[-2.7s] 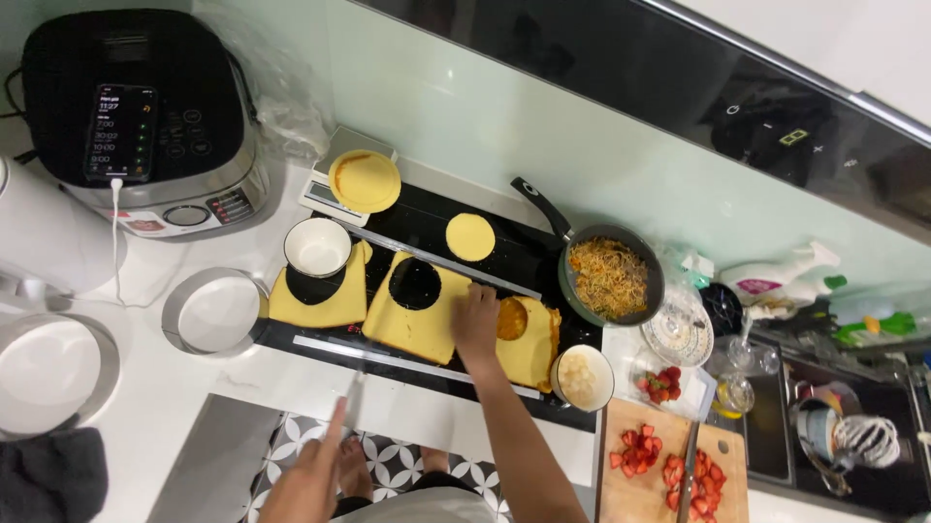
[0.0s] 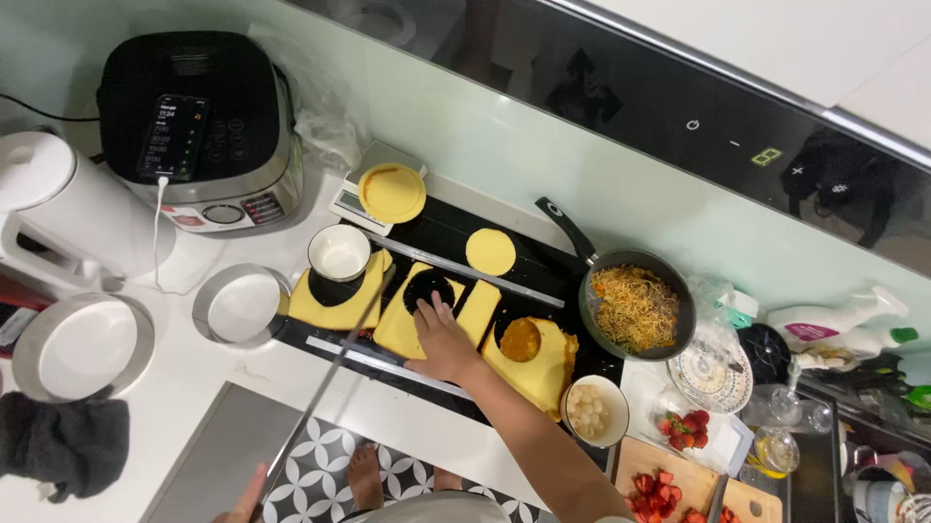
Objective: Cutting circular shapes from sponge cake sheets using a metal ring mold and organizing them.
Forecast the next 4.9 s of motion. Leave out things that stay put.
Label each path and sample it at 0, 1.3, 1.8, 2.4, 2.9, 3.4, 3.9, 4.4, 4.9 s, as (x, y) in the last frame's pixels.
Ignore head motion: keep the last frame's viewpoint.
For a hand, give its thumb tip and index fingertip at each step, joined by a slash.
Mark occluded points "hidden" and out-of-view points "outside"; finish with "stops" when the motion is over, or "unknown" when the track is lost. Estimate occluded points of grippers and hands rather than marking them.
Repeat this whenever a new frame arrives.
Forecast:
long serrated cake knife: (323, 385) (363, 357) (271, 351) (163, 345) (177, 284) stops
sponge sheet remnant with round cutout: (412, 315) (382, 288) (381, 290) (381, 290) (381, 290) (396, 250) (380, 142) stops
long sponge strip: (477, 312) (477, 312) (477, 312) (477, 302) (443, 325) (460, 310) (457, 309) (459, 290) (440, 292)
short sponge strip: hidden hidden (408, 313) (411, 307) (411, 307) (428, 291) (432, 281) (438, 252) (414, 192)
left hand: (259, 504)/(261, 458) (312, 455)/(333, 404) unknown
right hand: (411, 363)/(421, 311) (390, 326)/(418, 274) (395, 324)/(425, 275) (438, 282)/(452, 264) (443, 261)/(454, 255) (459, 311)/(488, 305) (463, 319)/(471, 324) (462, 324)/(478, 314) (463, 320)/(478, 308)

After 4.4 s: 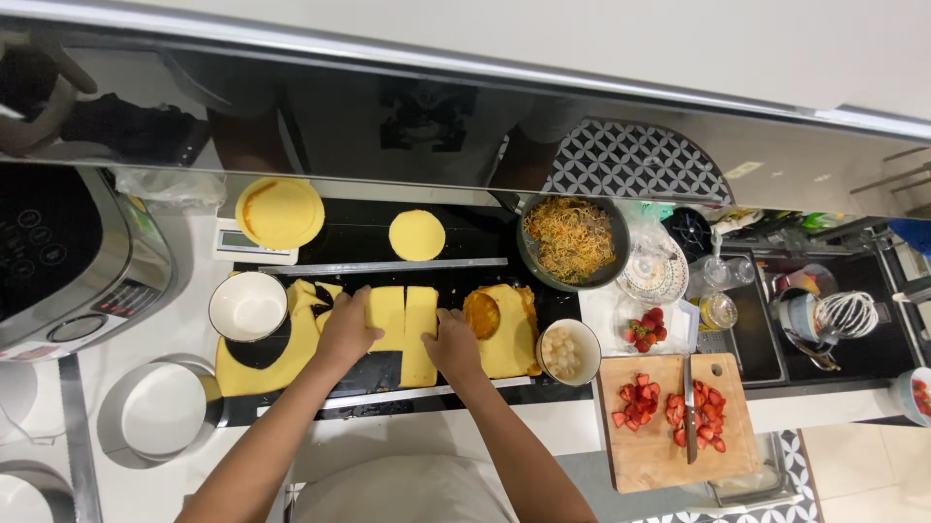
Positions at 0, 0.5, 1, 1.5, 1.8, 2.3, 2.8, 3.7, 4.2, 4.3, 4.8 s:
empty white bowl: (247, 307) (247, 307) (368, 312) (399, 312) (398, 318) (407, 315) (408, 320) (397, 321) (333, 291) (298, 306) (236, 316)
long sponge strip: (419, 337) (408, 365) stops
short sponge strip: (384, 318) (340, 320) stops
narrow half-round sponge piece: hidden hidden hidden hidden hidden hidden hidden hidden (419, 322) (419, 311) (429, 251)
left hand: (380, 335)/(367, 288) (319, 334)/(313, 306) (332, 317)/(335, 315) (369, 300)/(379, 298) (371, 305)/(380, 316) (404, 310)/(402, 286) (403, 305)/(399, 284) (422, 328)/(390, 295) (352, 293)/(323, 266) (317, 308)/(287, 266) (303, 338)/(255, 321)
right hand: (425, 335)/(436, 318) (424, 332)/(434, 313) (420, 314)/(414, 295) (428, 305)/(420, 297) (428, 311)/(421, 306) (413, 309)/(410, 292) (417, 308)/(412, 290) (445, 298)/(436, 304) (425, 306)/(429, 304) (418, 312)/(429, 306) (428, 243)/(430, 245)

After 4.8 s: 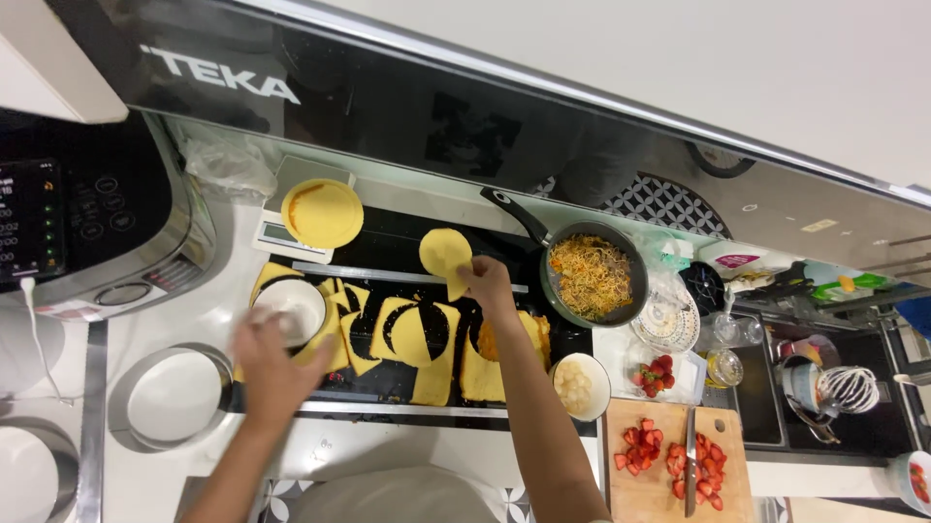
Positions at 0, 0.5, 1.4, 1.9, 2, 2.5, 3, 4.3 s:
narrow half-round sponge piece: (457, 276) (467, 261) (444, 277) (445, 273) (443, 273) (276, 250) (303, 234) hidden
wide half-round sponge piece: (409, 336) (417, 335) (428, 273) (431, 270) (428, 271) (313, 258) (324, 236) hidden
small sponge round: (442, 251) (442, 251) (442, 251) (445, 264) (443, 264) (287, 249) (301, 228) hidden
small sponge round with browned edge: (320, 212) (320, 212) hidden hidden hidden (324, 223) (379, 241) (459, 283)
left hand: (335, 342)/(295, 319) (419, 335)/(400, 319) (429, 242)/(419, 229) (437, 225)/(429, 216) (427, 232)/(422, 227) (308, 256)/(300, 240) (310, 214)/(296, 196) (438, 491)/(408, 460)
right hand: (457, 268)/(457, 270) (465, 256)/(467, 257) (450, 245)/(461, 229) (451, 254)/(459, 240) (452, 253)/(453, 243) (335, 222)/(350, 213) (409, 217)/(401, 207) (431, 444)/(424, 433)

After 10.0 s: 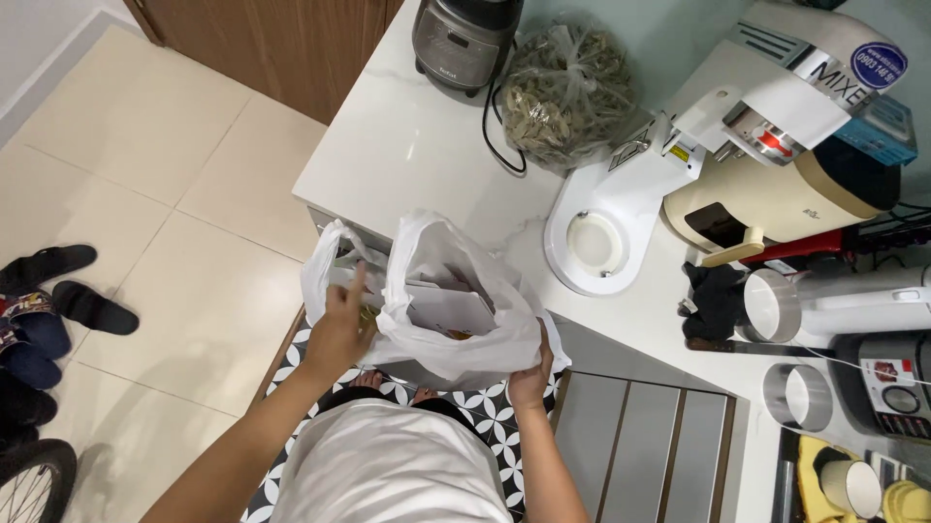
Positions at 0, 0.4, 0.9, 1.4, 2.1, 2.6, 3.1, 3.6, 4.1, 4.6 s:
white plastic bag: (433, 312) (426, 332) (404, 377) (398, 408) (402, 414) (397, 408) (414, 365) (443, 343) (441, 374) (441, 374)
large white square cake board: hidden hidden hidden hidden hidden hidden hidden (422, 337) (374, 200) (550, 389)
small cream square board: hidden hidden hidden (433, 400) (443, 409) (425, 408) (447, 387) (430, 329) (391, 197) (561, 385)
left hand: (370, 325)/(359, 282) (372, 367)/(385, 355) (360, 395)/(359, 381) (414, 395)/(433, 363) (430, 400)/(441, 373) (448, 387)/(456, 365) (458, 383)/(466, 365) (392, 357)/(396, 342) (298, 211)/(298, 211) (494, 331)/(497, 331)
right hand: (530, 341)/(532, 316) (427, 415)/(450, 349) (474, 350)/(491, 320) (561, 403)/(511, 375) (578, 387)/(537, 373) (566, 376)/(527, 368) (531, 354)/(505, 348) (517, 203)/(528, 248) outside (627, 479)/(623, 452)

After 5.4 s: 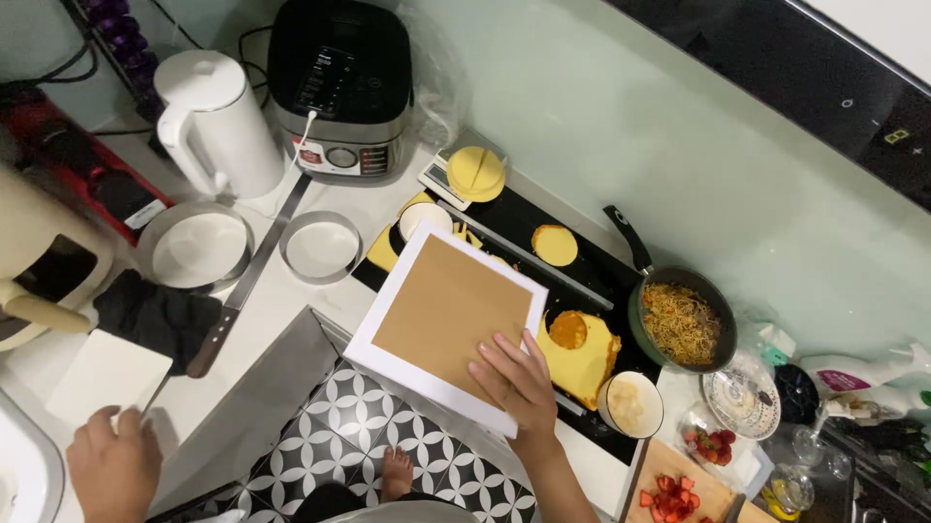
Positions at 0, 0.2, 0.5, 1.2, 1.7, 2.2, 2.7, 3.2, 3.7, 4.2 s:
narrow half-round sponge piece: (487, 174) (487, 174) (487, 174) hidden hidden (533, 237) (513, 265) (500, 278) (491, 264) (507, 226)
wide half-round sponge piece: (464, 170) (464, 170) (464, 170) (485, 183) (488, 180) (517, 219) (482, 249) (465, 266) (450, 252) (465, 197)
small sponge round: hidden hidden hidden hidden hidden hidden (485, 267) (473, 282) (459, 270) (477, 216)
large sponge round: (476, 174) (476, 174) (476, 174) (484, 180) (495, 177) (522, 231) (495, 253) (475, 268) (465, 253) (482, 222)
large white square cake board: (448, 325) (468, 299) (490, 311) (555, 282) (559, 262) (505, 263) (478, 298) (472, 309) (464, 302) (462, 244)
small cream square board: (105, 385) (127, 376) stops
left hand: (153, 425)/(145, 412) (302, 371)/(299, 371) (413, 200)/(411, 203) (492, 165)/(466, 158) (493, 157)/(478, 160) (526, 244)/(519, 227) (454, 253)/(468, 251) (442, 263)/(449, 264) (422, 254)/(423, 248) (487, 322)/(492, 278)
right hand: (479, 387)/(471, 367) (506, 339)/(506, 328) (521, 343)/(515, 338) (581, 313)/(583, 310) (585, 286)/(581, 284) (548, 283)/(540, 274) (539, 304)/(525, 292) (535, 310)/(527, 293) (527, 300)/(519, 284) (534, 280)/(529, 251)

